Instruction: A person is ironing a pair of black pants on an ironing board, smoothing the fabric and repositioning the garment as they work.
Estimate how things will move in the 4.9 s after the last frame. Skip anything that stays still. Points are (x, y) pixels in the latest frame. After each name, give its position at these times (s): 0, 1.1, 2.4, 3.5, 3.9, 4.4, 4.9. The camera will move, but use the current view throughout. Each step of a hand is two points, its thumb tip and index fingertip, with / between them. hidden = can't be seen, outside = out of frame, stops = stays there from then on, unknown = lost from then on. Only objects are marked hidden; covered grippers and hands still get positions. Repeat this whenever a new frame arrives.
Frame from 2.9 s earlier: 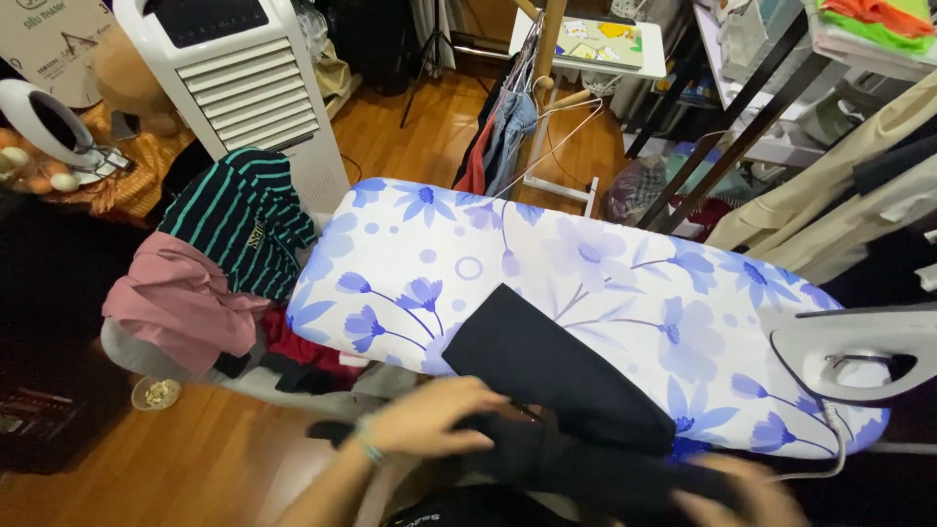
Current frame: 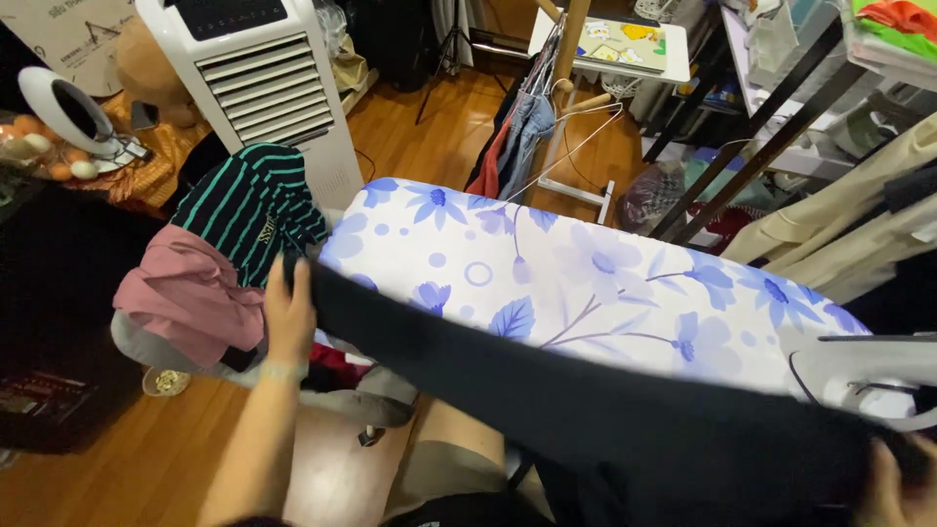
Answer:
black pants: (630, 425) (606, 303) (591, 273) stops
white and purple iron: (871, 381) (871, 381) (869, 333) (648, 270) (636, 308) (625, 315) (620, 320)
left hand: (300, 263)/(308, 263) (380, 232)/(359, 236) (441, 299)/(439, 270) (441, 298)/(430, 272) (439, 294)/(425, 269) stops
right hand: (863, 422)/(886, 416) (670, 335)/(692, 300) (887, 287)/(881, 262) (677, 250)/(682, 251) (654, 284)/(662, 280) (631, 291)/(646, 295) (618, 300)/(634, 293)

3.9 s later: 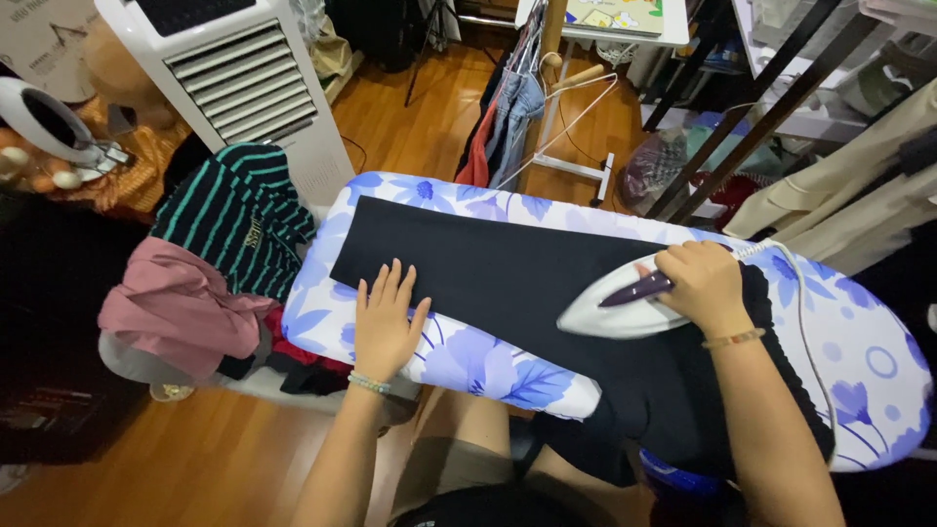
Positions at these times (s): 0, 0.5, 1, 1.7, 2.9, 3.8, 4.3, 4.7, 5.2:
white and purple iron: (637, 300) (625, 309) (619, 316) (676, 337) (693, 310) (744, 335) (746, 312) (703, 324) (634, 324)
right hand: (655, 274)/(663, 269) (630, 284)/(647, 287) (617, 294)/(634, 286) (694, 317)/(696, 302) (733, 299)/(739, 290) (792, 336)/(800, 328) (805, 310)/(803, 302) (757, 293)/(749, 301) (663, 299)/(663, 293)

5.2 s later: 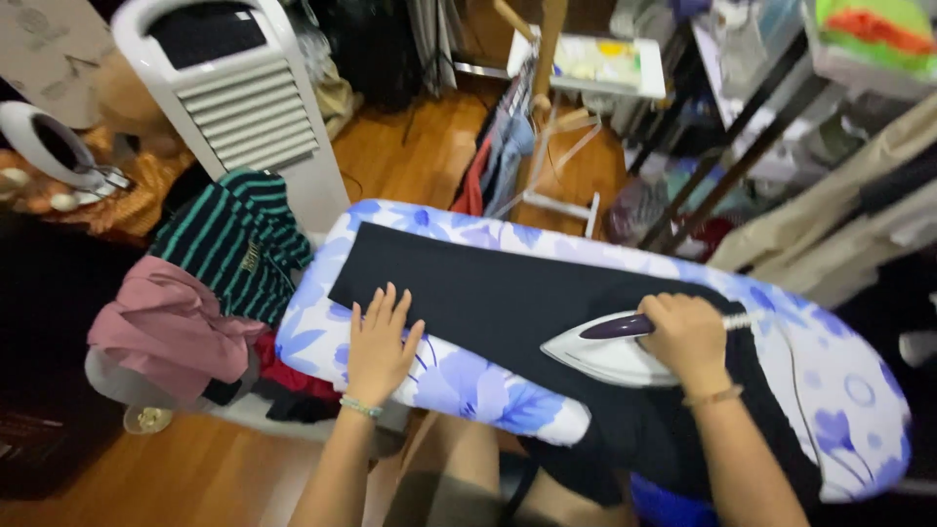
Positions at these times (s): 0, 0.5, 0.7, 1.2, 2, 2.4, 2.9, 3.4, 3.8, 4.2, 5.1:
black pants: (564, 315) (564, 315) (564, 315) (564, 315) (564, 315) (564, 315) (564, 315) (596, 333) (595, 329) (576, 327) (581, 335)
white and purple iron: (622, 346) (558, 299) (560, 276) (549, 330) (511, 302) (485, 284) (477, 259) (470, 252) (456, 259) (419, 235) (416, 236)
left hand: (422, 322)/(408, 296) (425, 316)/(409, 289) (425, 315)/(408, 291) (424, 317)/(408, 292) (416, 314)/(387, 282) (370, 302)/(345, 269) (369, 297)/(333, 267) (373, 235)/(356, 223) (361, 228)/(354, 227) (352, 228)/(351, 224) (341, 243)/(338, 252)
right hand: (650, 321)/(649, 315) (589, 272)/(591, 272) (586, 245)/(585, 247) (572, 301)/(568, 290) (531, 269)/(527, 263) (508, 244)/(505, 246) (498, 221)/(497, 226) (488, 217)/(488, 219) (472, 223)/(472, 222) (434, 193)/(431, 203) (432, 197)/(430, 201)

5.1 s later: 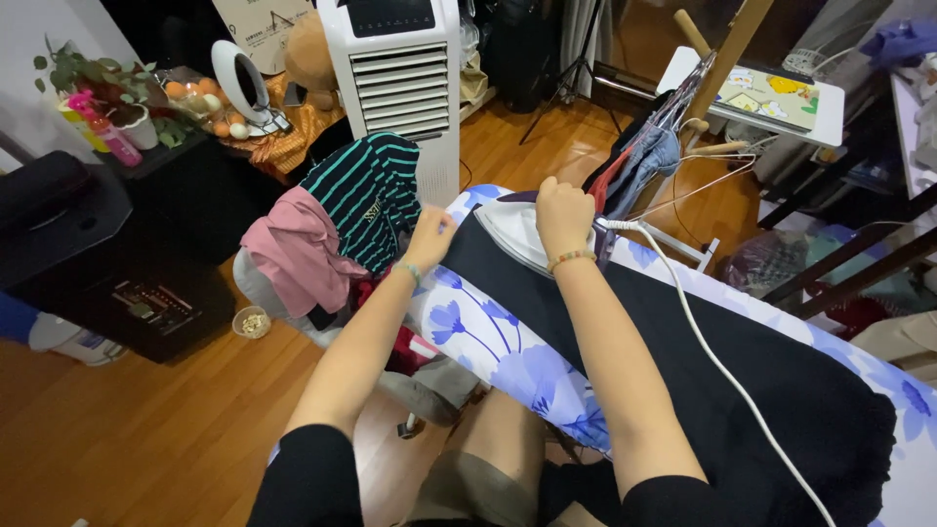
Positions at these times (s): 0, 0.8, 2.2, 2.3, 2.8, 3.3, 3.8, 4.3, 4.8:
white and purple iron: (527, 231) (522, 254) (563, 332) (569, 331) (552, 253) (537, 240) (527, 231) (552, 249) (607, 295)
left hand: (455, 220)/(450, 228) (438, 254)/(430, 263) (436, 251)/(432, 262) (435, 251)/(433, 262) (437, 252)/(429, 256) (435, 248)/(429, 253) (435, 250)/(427, 251) (434, 255)/(459, 236) (433, 256)/(459, 236)
right hand: (554, 198)/(551, 201) (544, 229)/(542, 220) (590, 310)/(585, 295) (599, 311)/(598, 297) (580, 221)/(579, 226) (564, 207)/(563, 211) (553, 199)/(551, 204) (577, 216)/(577, 220) (638, 273)/(643, 265)

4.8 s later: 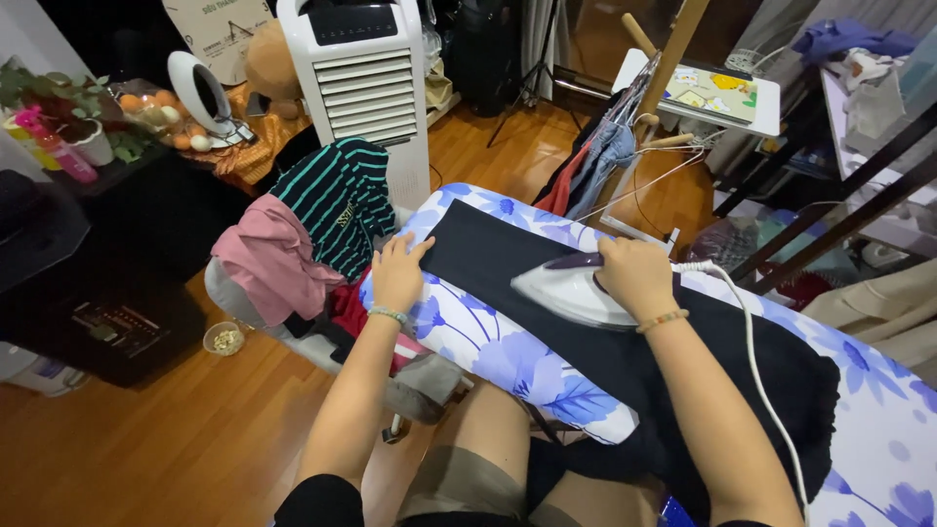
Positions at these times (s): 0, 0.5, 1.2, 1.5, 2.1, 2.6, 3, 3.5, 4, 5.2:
black pants: (630, 359) (630, 359) (630, 359) (630, 359) (630, 359) (630, 359) (630, 359) (630, 359) (630, 359) (630, 501)
white and purple iron: (578, 288) (561, 282) (595, 343) (630, 294) (647, 348) (689, 333) outside outside outside outside
left hand: (408, 261)/(432, 240) (409, 262)/(435, 240) (407, 260)/(431, 239) (407, 259)/(432, 240) (408, 264)/(432, 242) (406, 262)/(430, 242) (408, 264)/(430, 243) (407, 263)/(429, 241) (406, 261)/(428, 240) (510, 516)/(569, 431)
right hand: (606, 266)/(610, 258) (586, 253)/(586, 251) (634, 322)/(630, 313) (666, 271)/(668, 268) (682, 342)/(690, 323) (725, 321)/(728, 316) outside outside (854, 525)/outside outside/(589, 514)

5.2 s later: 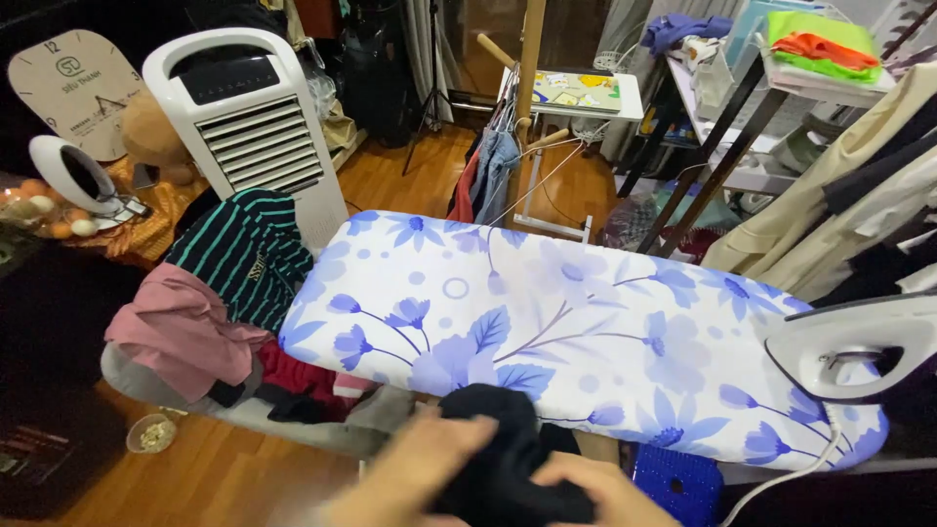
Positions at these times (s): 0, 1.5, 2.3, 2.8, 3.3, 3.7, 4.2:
black pants: (498, 461) (385, 470) (436, 451) (445, 459) (497, 403) (489, 344) (495, 329)
left hand: (461, 525)/(497, 424) (288, 475)/(296, 418) (246, 376)/(228, 367) (161, 391)/(143, 404) (310, 293)/(303, 294) (364, 254)/(352, 253) (389, 230)/(365, 232)
right hand: (535, 526)/(532, 498) (546, 451)/(542, 442) outside unknown

